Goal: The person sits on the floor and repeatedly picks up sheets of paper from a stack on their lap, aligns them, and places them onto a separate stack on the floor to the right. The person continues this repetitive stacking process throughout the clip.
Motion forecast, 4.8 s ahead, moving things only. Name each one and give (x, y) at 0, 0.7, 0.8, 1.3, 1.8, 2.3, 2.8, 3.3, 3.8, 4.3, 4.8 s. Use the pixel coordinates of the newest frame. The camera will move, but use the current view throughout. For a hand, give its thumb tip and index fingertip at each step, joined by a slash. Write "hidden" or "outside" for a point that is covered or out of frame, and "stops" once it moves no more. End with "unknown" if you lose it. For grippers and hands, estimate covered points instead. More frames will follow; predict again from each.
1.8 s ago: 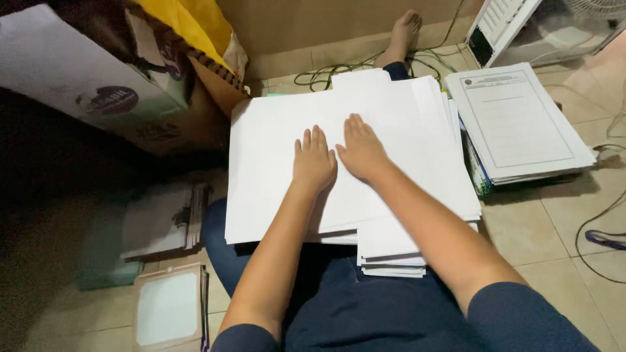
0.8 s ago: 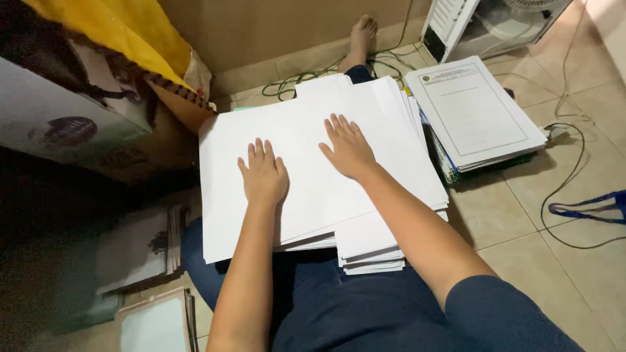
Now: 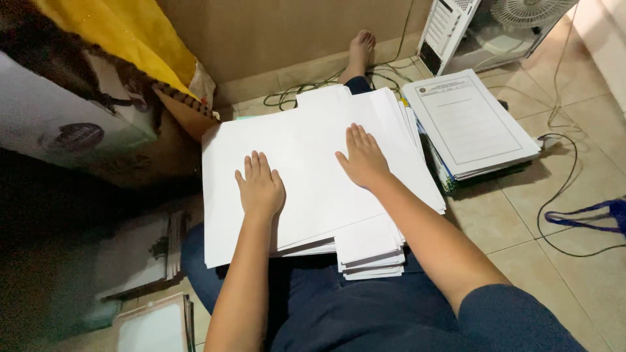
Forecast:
stack of white unfolded paper folders: (319, 180) (321, 177) (324, 180) (330, 171) (328, 189) (304, 194) (313, 198) (307, 193) stops
white paper folder with printed cover: (308, 176) (309, 173) (312, 176) (327, 172) (322, 190) (297, 195) (305, 197) (303, 192) (308, 196) stops
left hand: (274, 172)/(261, 155) (218, 203)/(213, 204) (220, 204)/(227, 201) (211, 205)/(219, 195) (191, 238)/(198, 220) (192, 247)/(197, 233) (209, 242)/(214, 231) (217, 241)/(175, 236) (335, 285)/(335, 278) (346, 208)/(340, 181) (290, 187)/(269, 167)
right hand: (338, 153)/(351, 127) (415, 156)/(406, 159) (411, 157)/(401, 159) (446, 162)/(437, 154) (440, 160)/(430, 151) (395, 161)/(389, 156) (397, 169)/(393, 163) (399, 165)/(404, 157) (374, 200)/(390, 177) (367, 210)/(367, 186) (357, 195)/(367, 165)

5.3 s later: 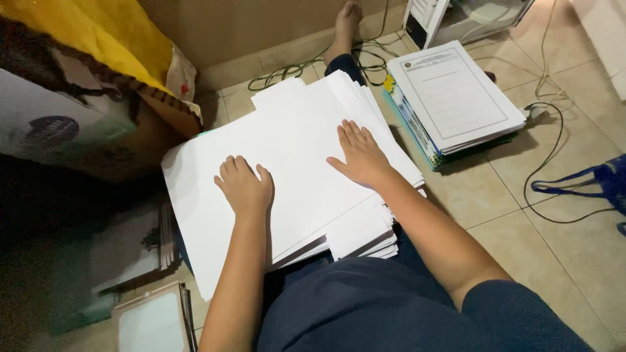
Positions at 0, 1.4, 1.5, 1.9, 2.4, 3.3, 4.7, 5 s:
white paper folder with printed cover: (297, 180) (298, 178) (300, 178) (292, 184) (237, 127) (465, 67) (453, 97) (453, 97)
left hand: (259, 168)/(242, 160) (246, 168)/(243, 156) (256, 169)/(254, 159) (325, 208)/(337, 176) (220, 198)/(186, 187) (283, 175)/(290, 171) (337, 226)/(335, 193) (334, 254)/(332, 201)
right hand: (330, 158)/(342, 126) (360, 155)/(376, 130) (361, 155)/(371, 139) (362, 153)/(356, 132) (350, 189)/(344, 170) (472, 116)/(488, 97) (355, 210)/(346, 198) (364, 256)/(344, 212)

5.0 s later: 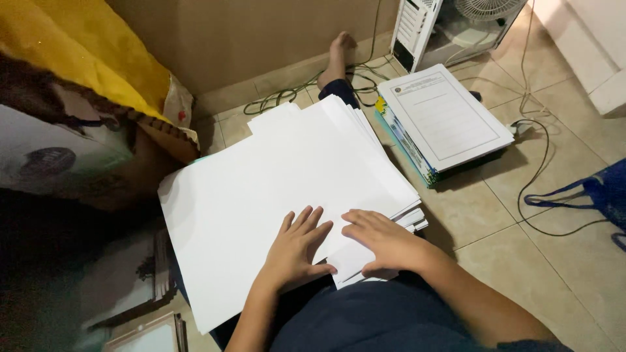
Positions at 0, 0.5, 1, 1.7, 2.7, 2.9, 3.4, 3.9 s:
left hand: (335, 274)/(330, 220) (333, 271)/(332, 222) (329, 273)/(328, 222) (324, 260)/(329, 241) (316, 240)/(322, 242) (314, 236)/(320, 238) (318, 240)/(314, 228) (333, 256)/(322, 221)
right hand: (364, 275)/(343, 231) (359, 276)/(339, 231) (349, 277)/(331, 236) (349, 239)/(353, 238) (348, 241)/(334, 225) (348, 245)/(333, 229) (351, 244)/(364, 242) (330, 222)/(330, 189)

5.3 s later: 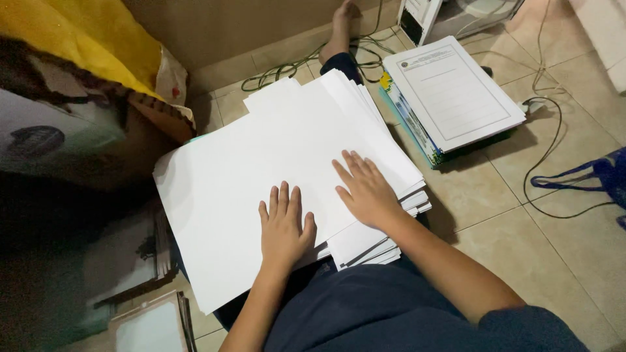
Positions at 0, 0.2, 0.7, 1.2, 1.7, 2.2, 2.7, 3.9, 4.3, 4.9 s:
white paper folder with printed cover: (284, 176) (283, 179) (284, 180) (282, 179) (284, 178) (282, 179) (284, 180) (247, 173) stops
left hand: (311, 216)/(296, 189) (310, 214)/(296, 187) (300, 219)/(296, 188) (299, 216)/(294, 190) (301, 214)/(296, 189) (303, 215)/(296, 190) (338, 232)/(339, 204) (321, 217)/(325, 191) (323, 229)/(337, 198) (328, 230)/(339, 201)
right hand: (334, 192)/(332, 164) (330, 192)/(332, 162) (333, 189)/(338, 158) (331, 188)/(337, 156) (326, 190)/(333, 158) (328, 189)/(335, 158) (344, 176)/(348, 150) (354, 204)/(352, 171) (348, 191)/(339, 170) (347, 169)/(338, 145)

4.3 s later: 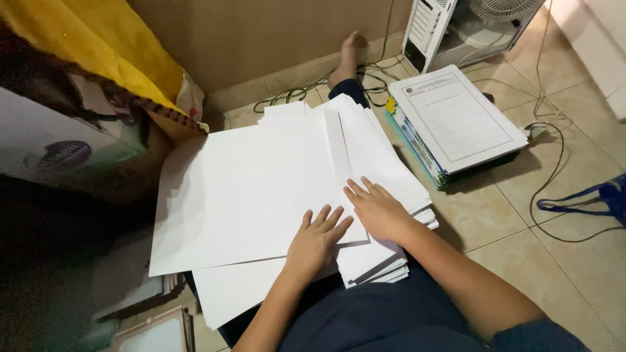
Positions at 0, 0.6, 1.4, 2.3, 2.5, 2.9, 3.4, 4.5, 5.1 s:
left hand: (332, 246)/(346, 216) (337, 247)/(348, 219) (341, 246)/(347, 215) (344, 247)/(341, 208) (345, 248)/(343, 209) (344, 247)/(335, 207) stops
right hand: (356, 209)/(348, 188) (355, 188)/(347, 166) (342, 195)/(346, 166) (334, 161)/(337, 137) (327, 137)/(333, 116) (335, 165)/(340, 141) (334, 158)/(339, 135) (334, 164)/(339, 139) (332, 159)/(337, 134)

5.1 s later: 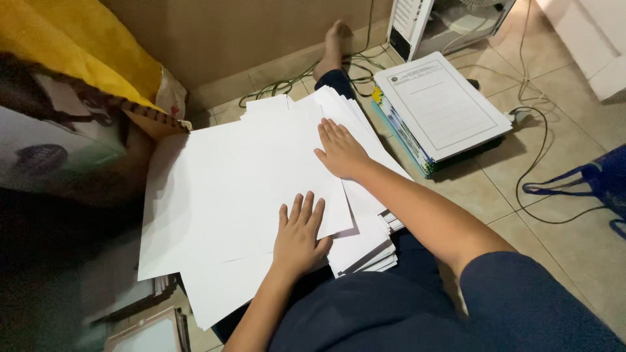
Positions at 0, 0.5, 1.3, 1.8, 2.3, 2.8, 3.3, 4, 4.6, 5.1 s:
white paper folder with printed cover: (245, 186) (246, 186) (243, 187) (318, 183) (289, 179) (285, 185) (287, 194) (287, 197) (282, 187) (281, 186)
left hand: (328, 239)/(320, 200) (329, 238)/(318, 198) (323, 241)/(338, 216) (219, 261)/(217, 253) (223, 192)/(201, 177) (251, 195)/(239, 178) (273, 171)/(264, 153) (268, 171)/(257, 153) (245, 184)/(221, 170) (246, 182)/(229, 166)
right hand: (317, 150)/(321, 125) (318, 160)/(324, 134) (320, 144)/(328, 126) (408, 136)/(392, 122) (327, 185)/(334, 154) (283, 170)/(286, 141) (279, 168)/(273, 147) (279, 168)/(276, 145) (311, 143)/(325, 118) (289, 150)/(298, 124)

